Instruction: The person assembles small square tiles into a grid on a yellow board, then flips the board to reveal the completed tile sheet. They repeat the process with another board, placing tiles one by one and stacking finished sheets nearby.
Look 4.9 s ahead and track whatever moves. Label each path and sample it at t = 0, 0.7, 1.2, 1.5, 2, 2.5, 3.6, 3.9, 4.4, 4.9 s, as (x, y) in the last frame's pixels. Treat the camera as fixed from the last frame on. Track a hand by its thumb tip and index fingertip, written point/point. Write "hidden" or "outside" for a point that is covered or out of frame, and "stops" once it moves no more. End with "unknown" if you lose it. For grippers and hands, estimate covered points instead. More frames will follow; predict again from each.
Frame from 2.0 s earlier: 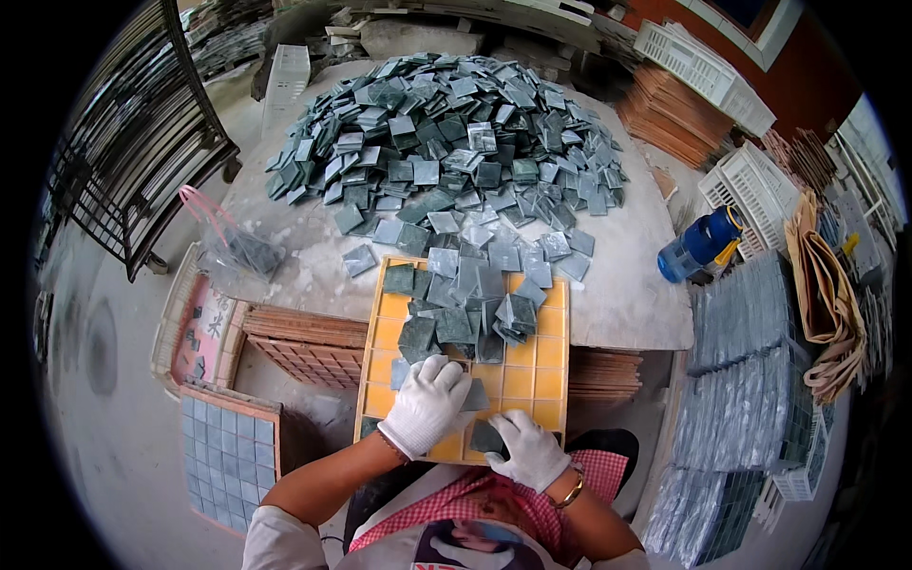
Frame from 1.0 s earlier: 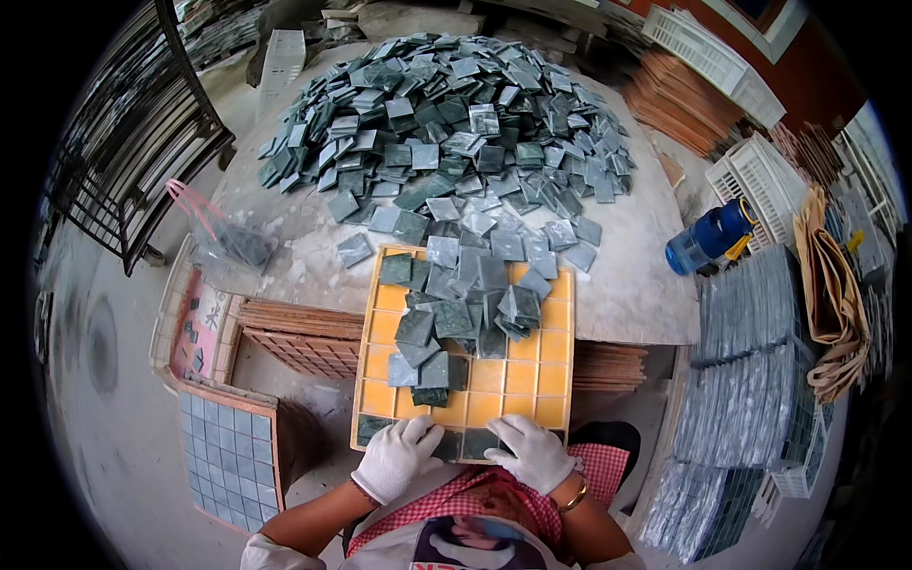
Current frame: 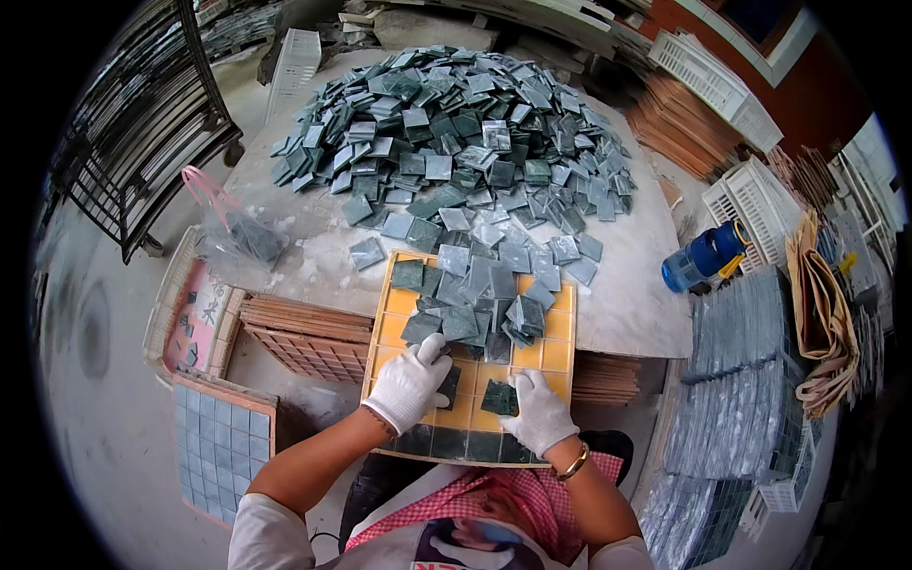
dark green veined tile: (500, 398) (539, 415) (550, 420) stops
gray-green square tile: (446, 383) (502, 414) (526, 417) (531, 415) (513, 411) stops
dark green square tile: (438, 396) (438, 396) (438, 396) (438, 396) (440, 391) (445, 390) (469, 413) hidden hidden hidden
gray-green square tile: (412, 372) (412, 372) (412, 372) (412, 372) (414, 374) (404, 370) (408, 370) (408, 370) (402, 380) (388, 411)
dark green square tile: hidden hidden hidden hidden hidden hidden hidden hidden (429, 354) (431, 406)
left hand: (441, 401)/(446, 362) (487, 435)/(495, 398) (508, 439)/(512, 409) (509, 435)/(519, 408) (407, 404)/(403, 368) (429, 414)/(430, 376) (445, 426)/(442, 402) (397, 408)/(396, 381) (405, 397)/(402, 360) (386, 427)/(383, 397)
right hand: (503, 417)/(513, 380) (539, 435)/(547, 399) (549, 436)/(555, 408) (547, 435)/(551, 406) (441, 415)/(446, 368) (453, 412)/(453, 366) (482, 431)/(479, 411) (463, 423)/(464, 412) (420, 374)/(448, 327) (444, 427)/(436, 387)

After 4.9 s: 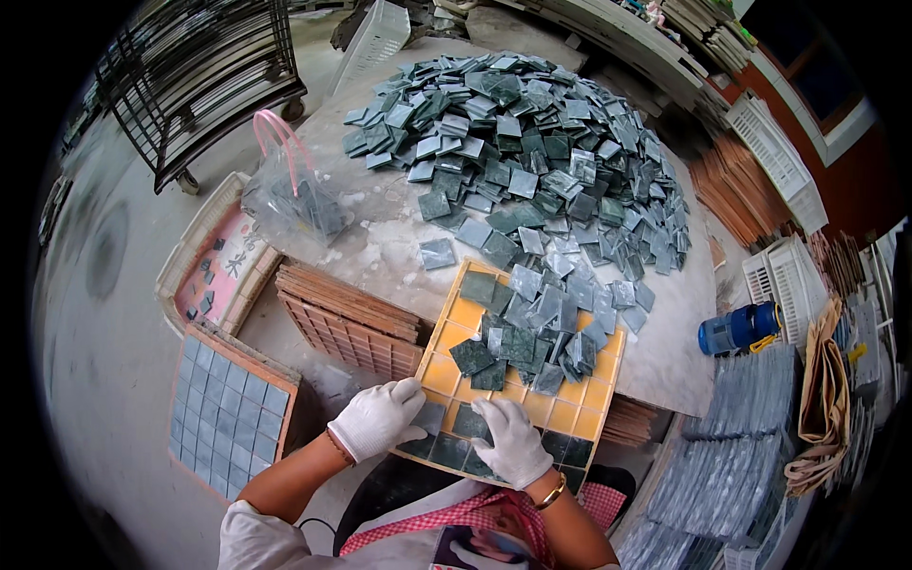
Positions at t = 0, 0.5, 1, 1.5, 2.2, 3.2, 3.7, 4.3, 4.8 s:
gray-green square tile: (472, 356) (472, 356) (469, 356) (442, 374) stops
dark green square tile: (489, 375) (489, 375) (490, 375) (479, 386) (471, 386) hidden hidden hidden (474, 385)
green veined square tile: hidden (514, 342) (514, 342) (514, 342) (514, 342) (500, 397) (498, 396) stops
dark green square tile: hidden hidden hidden (530, 352) (530, 352) (534, 417) (530, 406) stops
gray-green square tile: hidden hidden hidden hidden hidden (526, 362) (526, 362) (533, 353) (553, 408)
dark green square tile: hidden hidden hidden hidden (547, 377) (547, 377) (547, 377) (552, 369) (590, 418)
left hand: (417, 432)/(421, 401) (416, 421)/(426, 389) (464, 380)/(461, 339) (428, 392)/(447, 358) (439, 395)/(457, 364) (484, 415)/(500, 375) (487, 413)/(498, 390) (526, 364)/(532, 353) (551, 399)/(557, 389)
right hand: (474, 441)/(477, 402) (465, 442)/(467, 406) (489, 395)/(495, 364) (476, 405)/(482, 366) (467, 402)/(469, 378) (528, 436)/(540, 407) (525, 410)/(529, 394) (550, 384)/(559, 366) (591, 410)/(589, 400)

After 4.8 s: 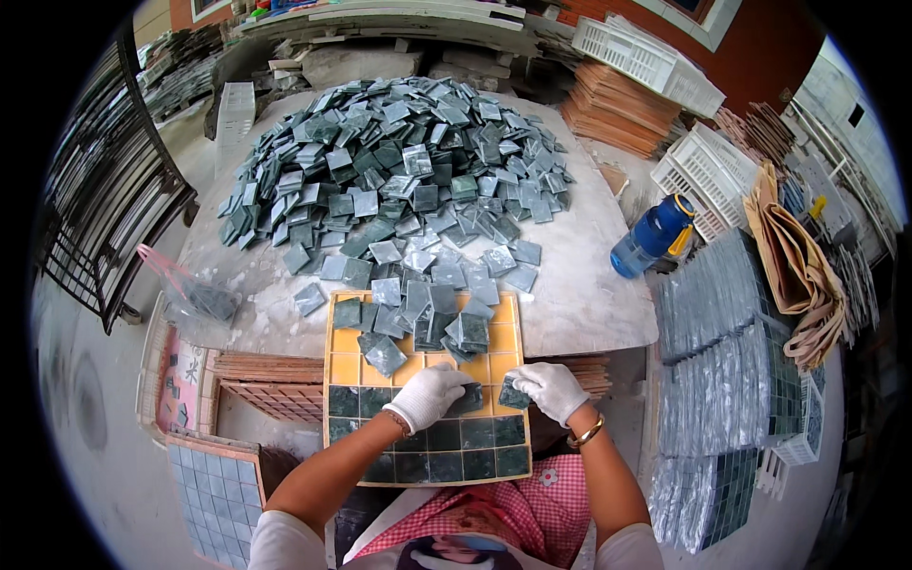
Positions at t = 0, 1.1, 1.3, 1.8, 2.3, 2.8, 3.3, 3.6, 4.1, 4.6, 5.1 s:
dark green square tile: (514, 393) (504, 399) (504, 399) (504, 399) (504, 399) (512, 398) (541, 394) (504, 425) (160, 379) hidden hidden
gray-green square tile: hidden hidden hidden (471, 332) (471, 332) (471, 332) (471, 332) (471, 332) (471, 332) (483, 330) (505, 400)
left hand: (462, 389)/(468, 377) (458, 409)/(466, 386) (419, 404)/(422, 380) (455, 453)/(456, 416) (443, 440)/(421, 393) (497, 491)/(510, 447) (513, 496)/(532, 460) (498, 462)/(484, 421) (161, 380)/(169, 376) (349, 364)/(348, 346) (470, 357)/(468, 329)
right hand: (513, 385)/(509, 375) (521, 399)/(520, 380) (483, 413)/(481, 386) (500, 385)/(521, 347) (498, 426)/(501, 404) (510, 405)/(517, 381) (544, 391)/(540, 382) (513, 416)/(510, 404) (513, 411)/(509, 403) (486, 352)/(493, 315) (509, 412)/(505, 384)

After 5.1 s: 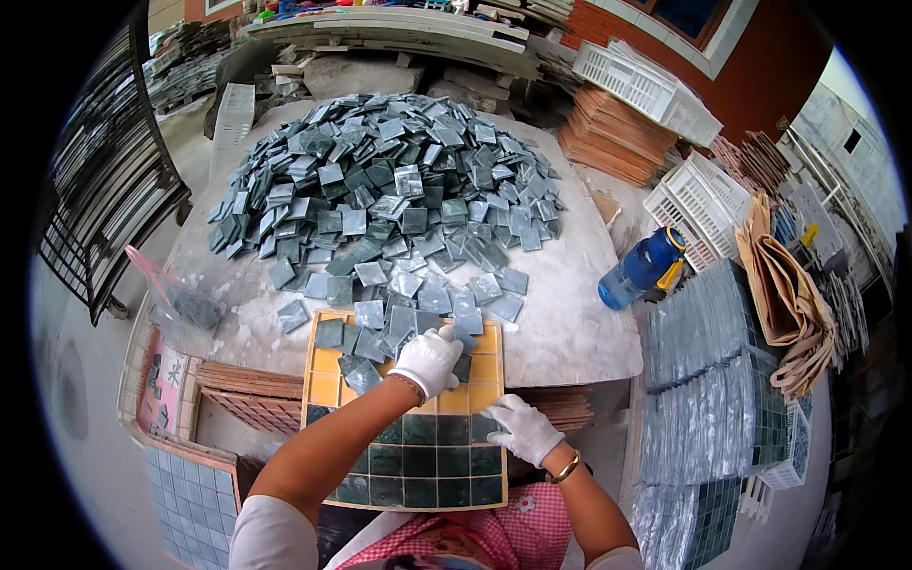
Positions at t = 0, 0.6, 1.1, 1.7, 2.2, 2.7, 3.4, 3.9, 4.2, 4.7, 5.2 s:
gray-green square tile: (457, 366) (469, 414) (488, 400) hidden hidden (481, 400) stops
green veined square tile: hidden hidden (448, 363) (450, 363) (441, 338) (470, 369) (462, 387) (456, 400) (451, 399) (451, 399) hidden
dark green square tile: hidden hidden hidden (425, 357) (416, 337) (421, 368) (423, 398) (428, 398) (430, 399) hidden hidden
dark green square tile: hidden hidden hidden hidden hidden hidden hidden hidden hidden (338, 380) (359, 384)
green veined square tile: hidden hidden hidden hidden hidden hidden hidden (372, 380) (372, 380) (377, 376) (416, 380)
left hand: (451, 383)/(450, 355) (464, 435)/(458, 398) (446, 401)/(435, 351) (434, 387)/(429, 348) (419, 354)/(422, 316) (409, 385)/(410, 349) (406, 411)/(417, 380) (414, 412)/(423, 385) (432, 434)/(426, 397) (360, 398)/(352, 382) (358, 403)/(348, 370)
right hand: (488, 440)/(485, 412) (472, 440)/(469, 395) (491, 416)/(491, 388) (454, 387)/(467, 351) (429, 351)/(461, 322) (484, 370)/(462, 357) (469, 377)/(468, 371) (460, 392)/(456, 384) (453, 378)/(450, 361) (372, 396)/(394, 353) (429, 378)/(412, 369)

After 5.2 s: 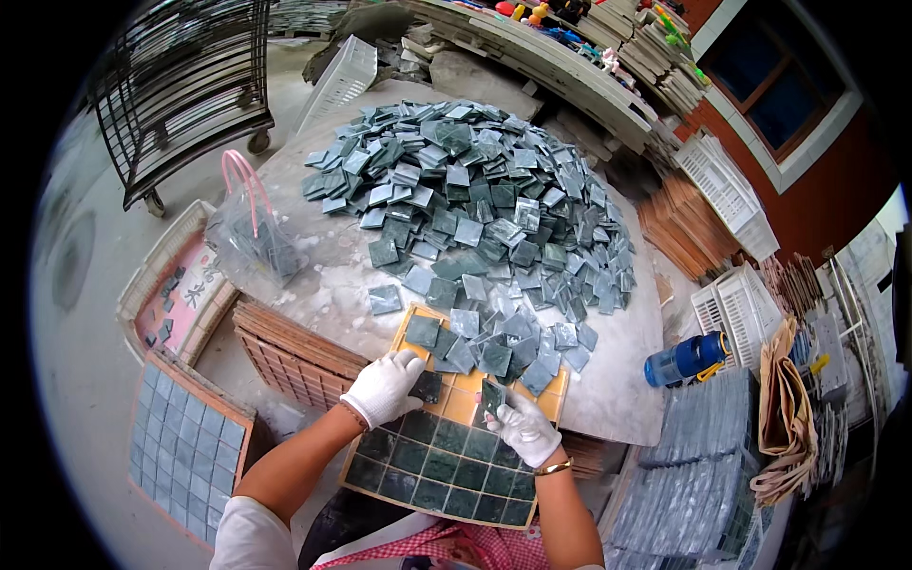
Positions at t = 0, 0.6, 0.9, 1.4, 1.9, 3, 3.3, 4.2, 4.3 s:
green veined square tile: (492, 399) (462, 400) (457, 405) (460, 407) (460, 407) (460, 407) (460, 407) hidden hidden
green square tile: (422, 331) (422, 331) (422, 331) (419, 329) (395, 385) (400, 385) (400, 385) hidden hidden
green square tile: hidden hidden hidden (464, 353) (468, 359) (449, 358) (448, 345) (491, 385) (488, 384)
dark green square tile: hidden hidden (439, 343) (439, 343) (439, 343) (409, 348) (406, 350) hidden hidden
left hand: (417, 401)/(418, 367) (413, 407)/(425, 374) (420, 410)/(430, 382) (411, 349)/(422, 314) (387, 402)/(399, 368) (404, 368)/(413, 328) (399, 367)/(410, 333) (434, 407)/(424, 353) (435, 402)/(425, 349)
right hand: (503, 400)/(483, 386) (465, 400)/(465, 385) (455, 405)/(462, 383) (459, 364)/(468, 342) (482, 358)/(481, 350) (455, 376)/(457, 347) (458, 360)/(457, 336) (489, 383)/(501, 364) (488, 396)/(505, 374)

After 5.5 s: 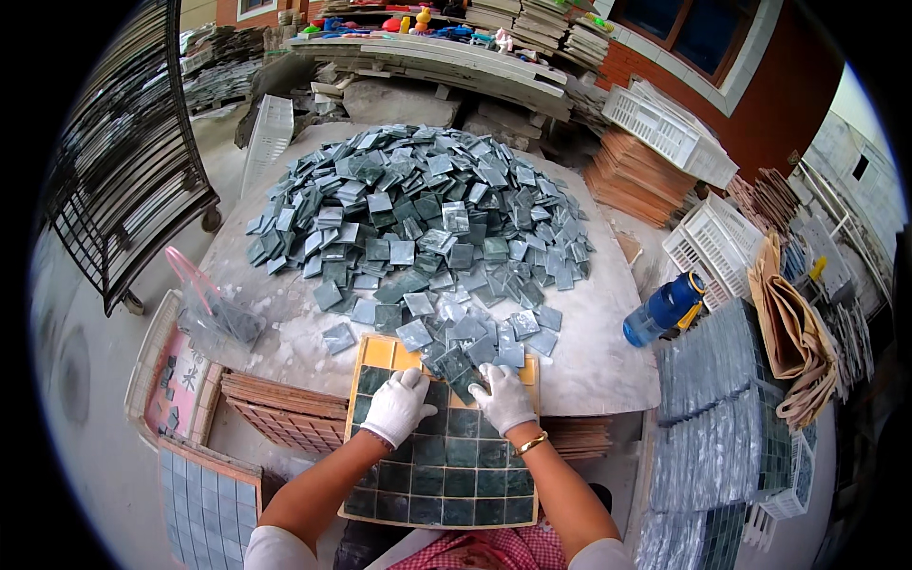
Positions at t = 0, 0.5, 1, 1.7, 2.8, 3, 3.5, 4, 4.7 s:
green square tile: (467, 385) (447, 391) (433, 389) hidden hidden hidden hidden hidden hidden
gray-green square tile: hidden (500, 371) (501, 373) (504, 375) (485, 413) (511, 389) (518, 396) stops
gray-green square tile: hidden hidden hidden hidden (507, 351) (507, 351) (507, 351) (507, 351) (524, 363)
gray-green square tile: hidden hidden hidden hidden (483, 338) (483, 338) (483, 338) (483, 338) (495, 364)
left hand: (432, 412)/(421, 389) (425, 402)/(421, 376) (431, 407)/(431, 375) (465, 405)/(467, 374) (479, 432)/(478, 399) (509, 407)/(508, 379) (489, 428)/(489, 389) (508, 450)/(506, 414) (490, 365)/(488, 355)
right hand: (464, 390)/(480, 367) (437, 408)/(439, 382) (467, 397)/(467, 373) (502, 391)/(513, 364) (517, 379)/(519, 356) (553, 382)/(555, 365) (520, 425)/(526, 416) (518, 418)/(529, 412) (525, 352)/(519, 340)

